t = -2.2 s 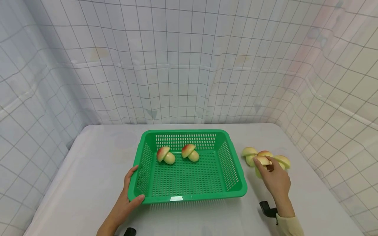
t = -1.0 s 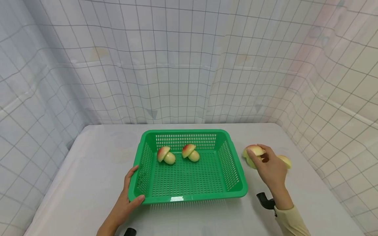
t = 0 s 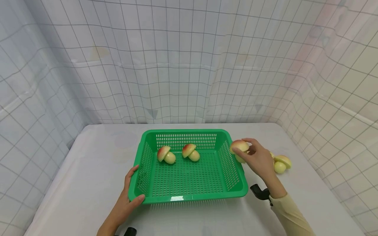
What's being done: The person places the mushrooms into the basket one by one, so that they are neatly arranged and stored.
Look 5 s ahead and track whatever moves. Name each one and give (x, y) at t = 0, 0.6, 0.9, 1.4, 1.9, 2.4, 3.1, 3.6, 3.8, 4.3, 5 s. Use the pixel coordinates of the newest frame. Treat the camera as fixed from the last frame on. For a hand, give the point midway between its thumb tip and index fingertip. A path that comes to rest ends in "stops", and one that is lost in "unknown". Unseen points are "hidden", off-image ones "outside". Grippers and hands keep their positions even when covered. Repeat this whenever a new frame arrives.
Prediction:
yellow toy mushroom with red-tipped cap: (240, 149) (232, 146) (227, 143) (219, 142) (213, 143) (212, 145) (211, 147) (211, 148) (211, 149) (211, 151) (211, 152)
right hand: (232, 145) (223, 142) (218, 141) (209, 139) (203, 140) (201, 142) (200, 144) (201, 145) (200, 146) (200, 147) (200, 149)

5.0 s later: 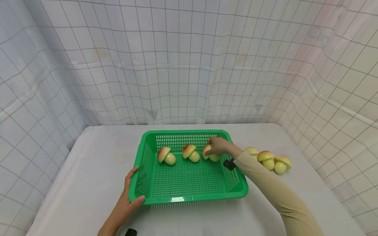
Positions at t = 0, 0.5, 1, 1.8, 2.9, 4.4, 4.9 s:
right hand: (200, 150) (201, 149) (201, 149) (206, 141) (274, 152) (279, 160) (279, 159)

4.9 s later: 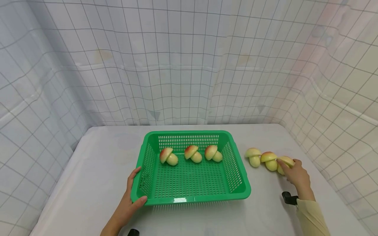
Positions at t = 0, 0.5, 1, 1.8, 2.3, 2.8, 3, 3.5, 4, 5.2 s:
yellow toy mushroom with red-tipped cap: (285, 165) (285, 164) (286, 164) (281, 154) (266, 148) (245, 146) (237, 146) (217, 148) (203, 152) (181, 162)
right hand: (282, 160) (282, 159) (284, 159) (279, 148) (262, 142) (240, 142) (231, 142) (210, 143) (195, 149) (172, 160)

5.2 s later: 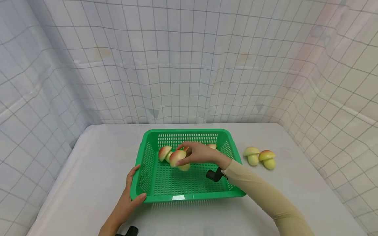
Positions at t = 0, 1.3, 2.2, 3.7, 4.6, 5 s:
yellow toy mushroom with red-tipped cap: (180, 161) (169, 174) stops
right hand: (171, 159) (160, 173) (160, 172) (220, 136) (261, 143) (264, 153)

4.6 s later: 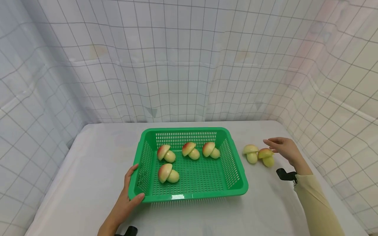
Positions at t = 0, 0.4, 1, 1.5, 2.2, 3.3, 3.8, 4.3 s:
yellow toy mushroom with red-tipped cap: (266, 157) (266, 157) (266, 157) (267, 158) (269, 156) (254, 147) (243, 149) (231, 153)
right hand: (260, 142) (263, 151) (262, 154) (263, 155) (265, 152) (251, 142) (237, 146) (225, 150)

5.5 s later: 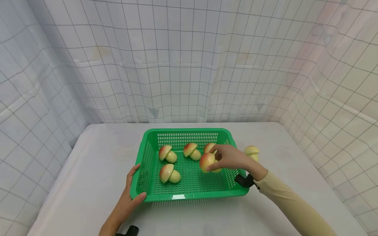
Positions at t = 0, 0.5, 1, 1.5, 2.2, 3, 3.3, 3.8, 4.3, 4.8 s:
yellow toy mushroom with red-tipped cap: (209, 163) (203, 164) (196, 166) (192, 169) (192, 170) stops
right hand: (202, 162) (195, 162) (188, 164) (185, 168) (185, 170) (206, 146) (237, 133) (257, 144) (252, 150) (246, 149)

